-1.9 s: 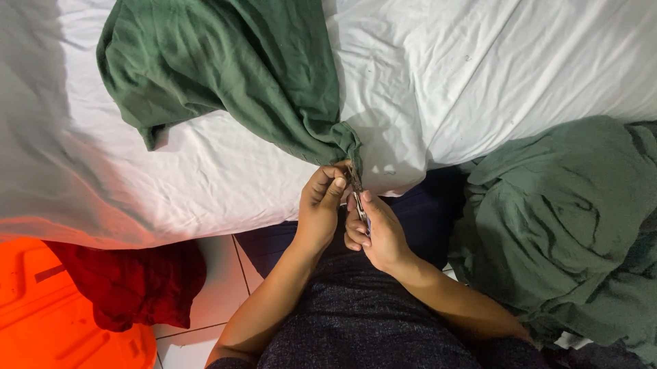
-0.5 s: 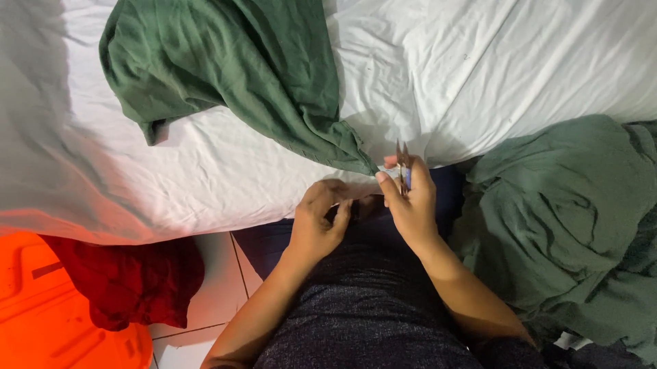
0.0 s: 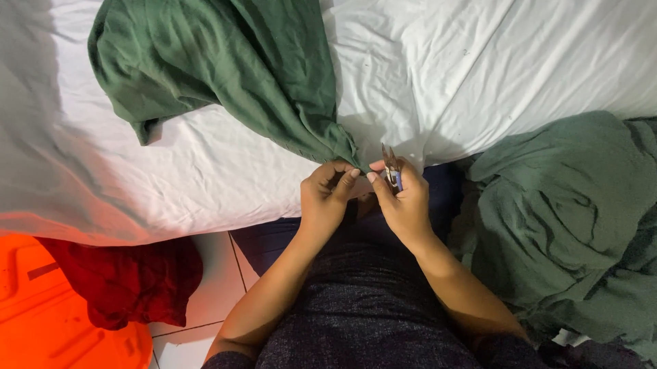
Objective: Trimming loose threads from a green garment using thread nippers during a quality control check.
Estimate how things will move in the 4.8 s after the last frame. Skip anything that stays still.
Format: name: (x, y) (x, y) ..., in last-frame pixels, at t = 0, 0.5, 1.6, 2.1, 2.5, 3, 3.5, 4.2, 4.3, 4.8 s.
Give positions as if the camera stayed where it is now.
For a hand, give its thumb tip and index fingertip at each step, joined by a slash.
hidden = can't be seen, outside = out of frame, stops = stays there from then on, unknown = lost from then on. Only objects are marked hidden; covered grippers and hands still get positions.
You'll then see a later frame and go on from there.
thread nippers: (392, 169) (391, 187) (369, 199) (367, 198) (364, 194) (363, 194) (365, 202) (373, 206) (372, 206) (368, 204)
left hand: (363, 170)/(361, 170) (352, 172)/(353, 171) (354, 175)/(359, 180) (351, 177)/(358, 183) (352, 178)/(358, 183) (353, 180)/(357, 183) (341, 175)/(346, 172) (357, 169)/(356, 172) (353, 171)/(356, 173) (344, 172)/(345, 179)
right hand: (373, 173)/(373, 167) (390, 186)/(371, 191) (372, 189)/(356, 202) (367, 182)/(365, 205) (363, 184)/(355, 200) (362, 183)/(355, 199) (367, 193)/(353, 205) (377, 202)/(363, 214) (376, 200)/(361, 214) (368, 192)/(356, 206)

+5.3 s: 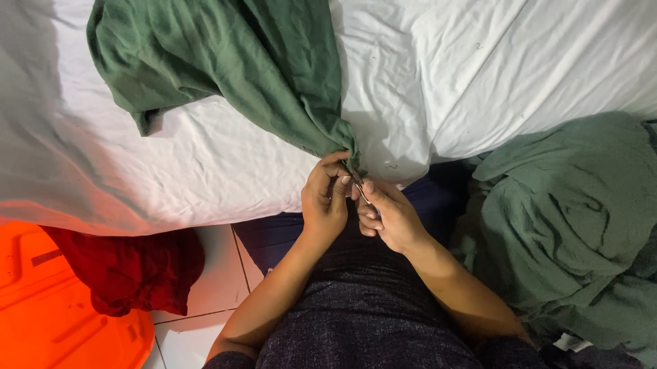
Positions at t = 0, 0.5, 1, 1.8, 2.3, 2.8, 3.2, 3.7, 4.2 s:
thread nippers: (362, 192) (359, 189) (384, 199) (367, 192) (367, 196) (365, 198) (362, 196) (386, 206) (383, 183)
left hand: (342, 172)/(348, 183) (346, 175)/(350, 186) (346, 177)/(351, 185) (353, 185)/(355, 195) (348, 183)/(350, 193) (342, 192)/(341, 198) (344, 193)/(344, 199) (322, 187)/(323, 195) (355, 185)/(345, 174)
right hand: (367, 181)/(350, 196) (361, 181)/(350, 197) (378, 190)/(367, 208) (369, 179)/(359, 201) (373, 185)/(363, 207) (372, 186)/(356, 207) (368, 186)/(353, 205) (389, 197)/(369, 205) (358, 178)/(364, 173)

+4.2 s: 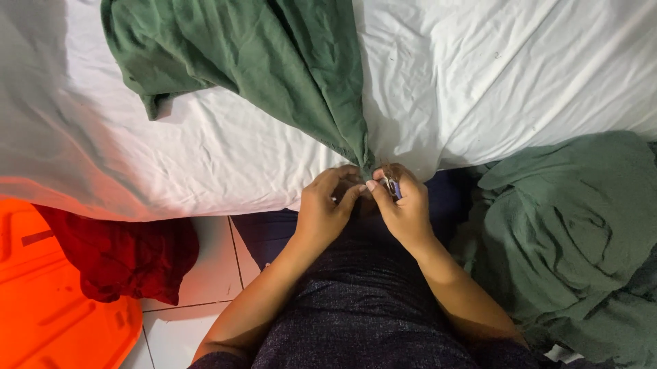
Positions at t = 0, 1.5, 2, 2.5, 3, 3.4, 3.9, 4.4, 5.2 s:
thread nippers: (392, 186) (381, 200) (380, 202) (378, 198) (380, 200) (378, 199) (377, 200) (379, 203) (430, 181)
left hand: (365, 186)/(356, 173) (372, 181)/(377, 186) (367, 178)/(371, 186) (370, 182)/(373, 189) (371, 182)/(373, 191) (371, 184)/(371, 193) (368, 186)/(364, 194) (366, 190)/(362, 196) (371, 229)/(376, 211)
right hand: (368, 179)/(374, 173) (387, 198)/(366, 208) (385, 197)/(368, 212) (379, 196)/(371, 210) (383, 194)/(368, 208) (381, 196)/(367, 211) (382, 193)/(370, 211) (386, 190)/(371, 207) (406, 181)/(406, 174)

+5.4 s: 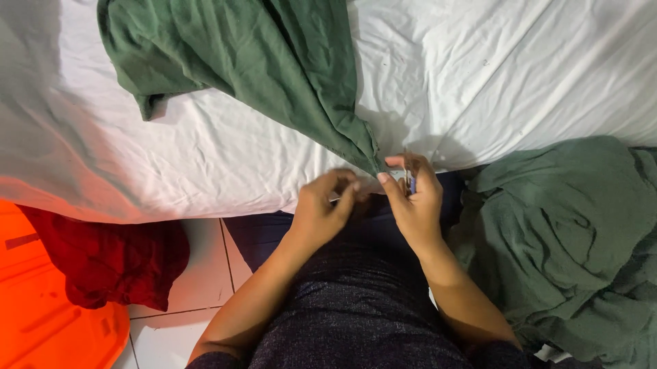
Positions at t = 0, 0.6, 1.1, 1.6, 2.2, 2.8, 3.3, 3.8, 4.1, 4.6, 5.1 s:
thread nippers: (409, 174) (409, 194) (400, 188) (397, 192) (372, 206) (369, 201) (374, 206) (400, 161) (401, 159) (393, 192) (374, 202)
left hand: (364, 187)/(364, 182) (366, 157)/(371, 162) (359, 164)/(360, 160) (361, 170)/(364, 175) (355, 170)/(358, 176) (354, 171)/(359, 179) (350, 175)/(355, 185) (368, 162)/(363, 153) (360, 165)/(361, 168) (351, 164)/(357, 172) (349, 163)/(354, 174)
right hand: (383, 171)/(391, 158) (395, 183)/(393, 186) (376, 176)/(385, 176) (375, 177)/(379, 179) (376, 203)/(360, 219) (370, 185)/(372, 222) (376, 204)/(359, 212) (380, 166)/(385, 158) (381, 161)/(382, 160) (388, 186)/(370, 186) (380, 187)/(364, 209)

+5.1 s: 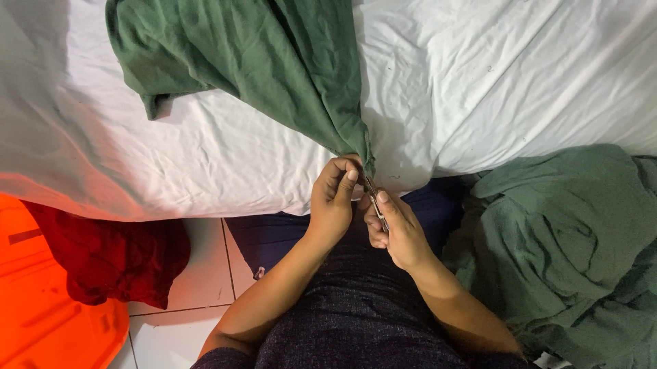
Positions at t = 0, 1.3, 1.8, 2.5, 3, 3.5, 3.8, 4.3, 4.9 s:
thread nippers: (376, 204) (375, 190) (395, 197) (400, 160) (407, 156) (417, 158) (423, 157) (410, 164) (398, 157)
left hand: (352, 165)/(357, 175) (356, 174)/(359, 185) (348, 183)/(350, 193) (347, 180)/(351, 165) (368, 174)/(359, 164) (376, 188)/(364, 180) (363, 170)/(360, 172) (388, 198)/(366, 165) (354, 175)/(364, 162)
right hand: (382, 189)/(366, 210) (382, 181)/(361, 196) (407, 187)/(379, 193) (377, 167)/(379, 161) (374, 165)/(383, 158) (382, 168)/(391, 160) (387, 166)/(397, 157) (369, 177)/(388, 163) (377, 154)/(376, 157)

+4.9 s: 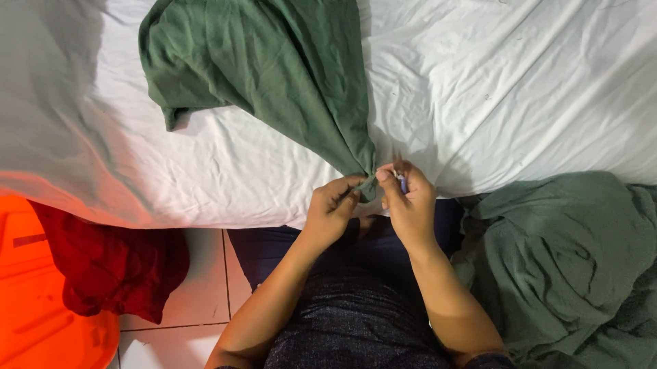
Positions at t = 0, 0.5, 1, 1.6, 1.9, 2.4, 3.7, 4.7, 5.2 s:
thread nippers: (400, 174) (392, 187) (405, 173) (397, 186) (415, 180) (420, 183) (406, 221) (419, 198) (420, 196)
left hand: (358, 190)/(368, 178) (358, 187)/(366, 180) (351, 186)/(351, 172) (359, 192)/(359, 198) (343, 190)/(351, 204) (357, 190)/(359, 193) (352, 190)/(350, 188) (339, 182)/(336, 176) (341, 183)/(335, 171)
right hand: (381, 171)/(380, 173) (366, 180)/(376, 178) (386, 175)/(387, 175) (368, 193)/(374, 187) (384, 190)/(388, 184) (395, 184)/(395, 186) (379, 207)/(389, 205) (395, 199)/(401, 196) (402, 190)/(407, 186)

